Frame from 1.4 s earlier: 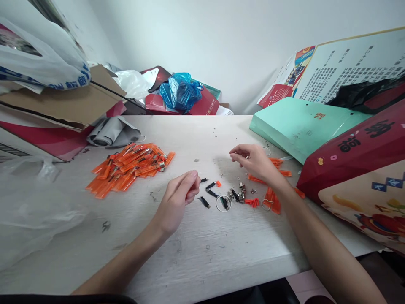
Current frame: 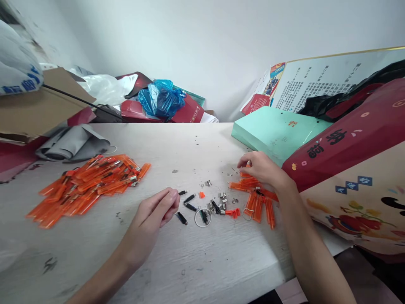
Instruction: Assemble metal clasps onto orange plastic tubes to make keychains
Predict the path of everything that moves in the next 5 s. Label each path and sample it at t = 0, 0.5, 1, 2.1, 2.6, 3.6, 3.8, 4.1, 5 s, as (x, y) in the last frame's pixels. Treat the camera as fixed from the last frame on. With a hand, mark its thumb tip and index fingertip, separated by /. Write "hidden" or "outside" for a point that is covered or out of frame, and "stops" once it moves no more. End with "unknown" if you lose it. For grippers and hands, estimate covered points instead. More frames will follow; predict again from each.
translucent orange plastic tube: hidden hidden hidden hidden hidden (161, 210) (160, 207) (157, 206) (170, 205)
left hand: (177, 191)/(169, 215) (177, 191)/(169, 214) (178, 192)/(170, 215) (178, 193)/(169, 215) (179, 194)/(172, 216) (184, 199)/(181, 215) (181, 196)/(181, 211) (178, 194)/(176, 210) (175, 205)/(176, 218)
right hand: (243, 170)/(237, 171) (246, 174)/(241, 177) (241, 172)/(240, 176) (242, 175)/(241, 179) (238, 179)/(242, 182) (189, 209)/(192, 213) (181, 209)/(188, 212) (179, 203)/(182, 207) (182, 197)/(182, 202)

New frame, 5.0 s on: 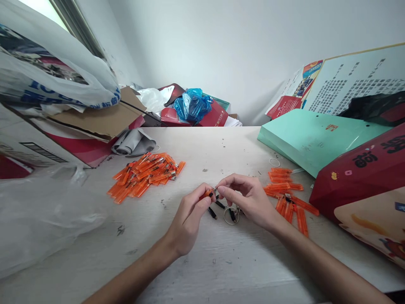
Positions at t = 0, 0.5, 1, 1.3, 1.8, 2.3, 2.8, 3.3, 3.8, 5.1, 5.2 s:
translucent orange plastic tube: (207, 195) (206, 198) (209, 195) (210, 194) (210, 194) (207, 195) (204, 195) (198, 192) (196, 195) (204, 201) (204, 201)
small orange plastic cap: hidden hidden hidden hidden hidden hidden hidden (231, 194) hidden (220, 190) (219, 191)
left hand: (211, 196)/(211, 207) (217, 195)/(220, 199) (217, 196)/(223, 189) (215, 195)/(222, 186) (215, 195)/(222, 184) (218, 194)/(225, 185) (218, 193)/(222, 187) (210, 189)/(198, 205) (204, 197)/(192, 210) (218, 198)/(217, 206) (218, 199)/(218, 206)
right hand: (219, 189)/(217, 194) (222, 186)/(221, 192) (223, 186)/(229, 195) (221, 187)/(228, 197) (222, 188)/(229, 197) (221, 187)/(225, 197) (224, 188)/(222, 194) (228, 194)/(226, 195) (230, 195)/(231, 200) (221, 197)/(220, 190) (220, 198)/(221, 192)

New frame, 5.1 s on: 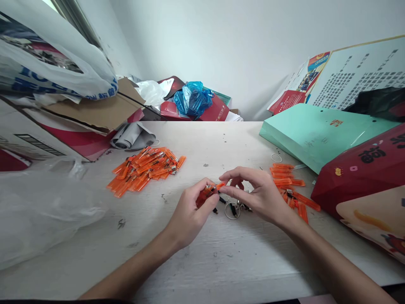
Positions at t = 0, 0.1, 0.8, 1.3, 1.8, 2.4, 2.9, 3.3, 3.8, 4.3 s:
translucent orange plastic tube: (204, 195) (205, 195) (206, 195) (206, 195) (205, 196) (204, 194) (202, 202) (205, 206) (203, 201) (208, 200)
small orange plastic cap: (221, 185) (220, 186) (216, 186) (217, 186) (216, 186) (214, 187) (212, 196) (211, 204) (211, 195) (208, 197)
silver metal clasp: hidden hidden hidden hidden hidden hidden (235, 179) (224, 181) (224, 185) (218, 199)
left hand: (219, 192)/(218, 200) (219, 193)/(219, 201) (217, 194)/(217, 200) (219, 192)/(218, 201) (217, 190)/(215, 202) (216, 189)/(212, 204) (219, 196)/(203, 212) (218, 205)/(206, 218) (221, 196)/(204, 210) (215, 207)/(210, 213)
right hand: (222, 191)/(221, 185) (221, 193)/(223, 187) (221, 190)/(219, 186) (220, 190)/(219, 187) (220, 191)/(218, 187) (226, 184)/(223, 178) (236, 180)/(237, 185) (227, 183)/(224, 186) (224, 187)/(226, 191) (218, 206)/(216, 197)

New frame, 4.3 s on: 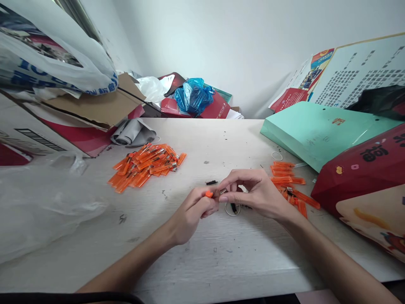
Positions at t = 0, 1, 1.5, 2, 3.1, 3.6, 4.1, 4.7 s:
translucent orange plastic tube: (208, 197) (204, 196) (202, 191) (206, 207) stops
small orange plastic cap: (209, 193) (204, 192) (202, 188) (211, 196) (212, 201) stops
left hand: (216, 203)/(211, 209) (222, 196)/(216, 210) (219, 195)/(214, 206) (218, 199)/(214, 210) (217, 195)/(213, 210) (216, 194)/(215, 210) (217, 194)/(219, 210) (217, 191)/(226, 206)
right hand: (219, 202)/(217, 193) (220, 205)/(224, 208) (216, 205)/(214, 202) (216, 202)/(216, 199) (217, 204)/(213, 201) (217, 204)/(215, 199) (217, 204)/(215, 198) (216, 202)/(212, 197)

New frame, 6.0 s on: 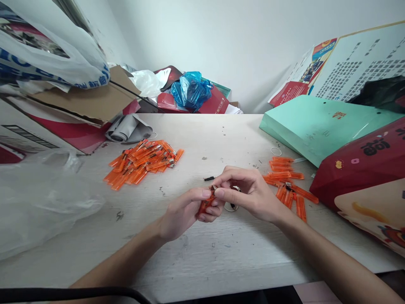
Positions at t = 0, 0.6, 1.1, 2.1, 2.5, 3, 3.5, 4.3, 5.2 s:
silver metal clasp: (214, 188) (215, 185) (216, 181) (218, 178) (217, 182) (215, 180) (215, 179) (215, 184) (212, 189)
left hand: (215, 192)/(215, 200) (214, 187)/(211, 201) (212, 185)/(209, 211) (214, 187)/(210, 215) (214, 180)/(214, 200) (215, 180)/(218, 197) (215, 178)/(217, 197) (214, 183)/(209, 201) (213, 188)/(210, 203)
right hand: (214, 194)/(210, 192) (217, 189)/(215, 188) (219, 185)/(217, 187) (220, 182)/(218, 184) (220, 188)/(215, 186) (218, 187)/(215, 182) (218, 185)/(214, 181) (221, 186)/(219, 187) (215, 193)/(211, 193)

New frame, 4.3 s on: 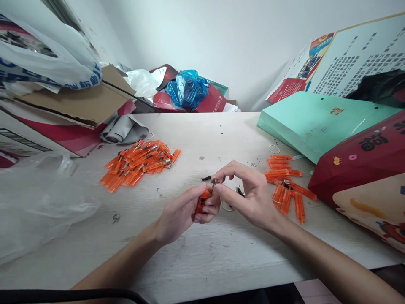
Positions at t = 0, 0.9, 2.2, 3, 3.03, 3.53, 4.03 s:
translucent orange plastic tube: (201, 202) (200, 203) (199, 205) (199, 205) (199, 205) (187, 178) (140, 151)
left hand: (210, 183)/(206, 202) (209, 188)/(207, 203) (207, 194)/(197, 206) (209, 190)/(201, 205) (208, 188)/(201, 205) (200, 172)/(191, 185) (147, 156)/(146, 155)
right hand: (217, 186)/(215, 187) (211, 193)/(207, 193) (208, 199)/(203, 199) (206, 197)/(206, 196) (206, 196)/(207, 196) (205, 194)/(210, 181) (216, 184)/(212, 187)

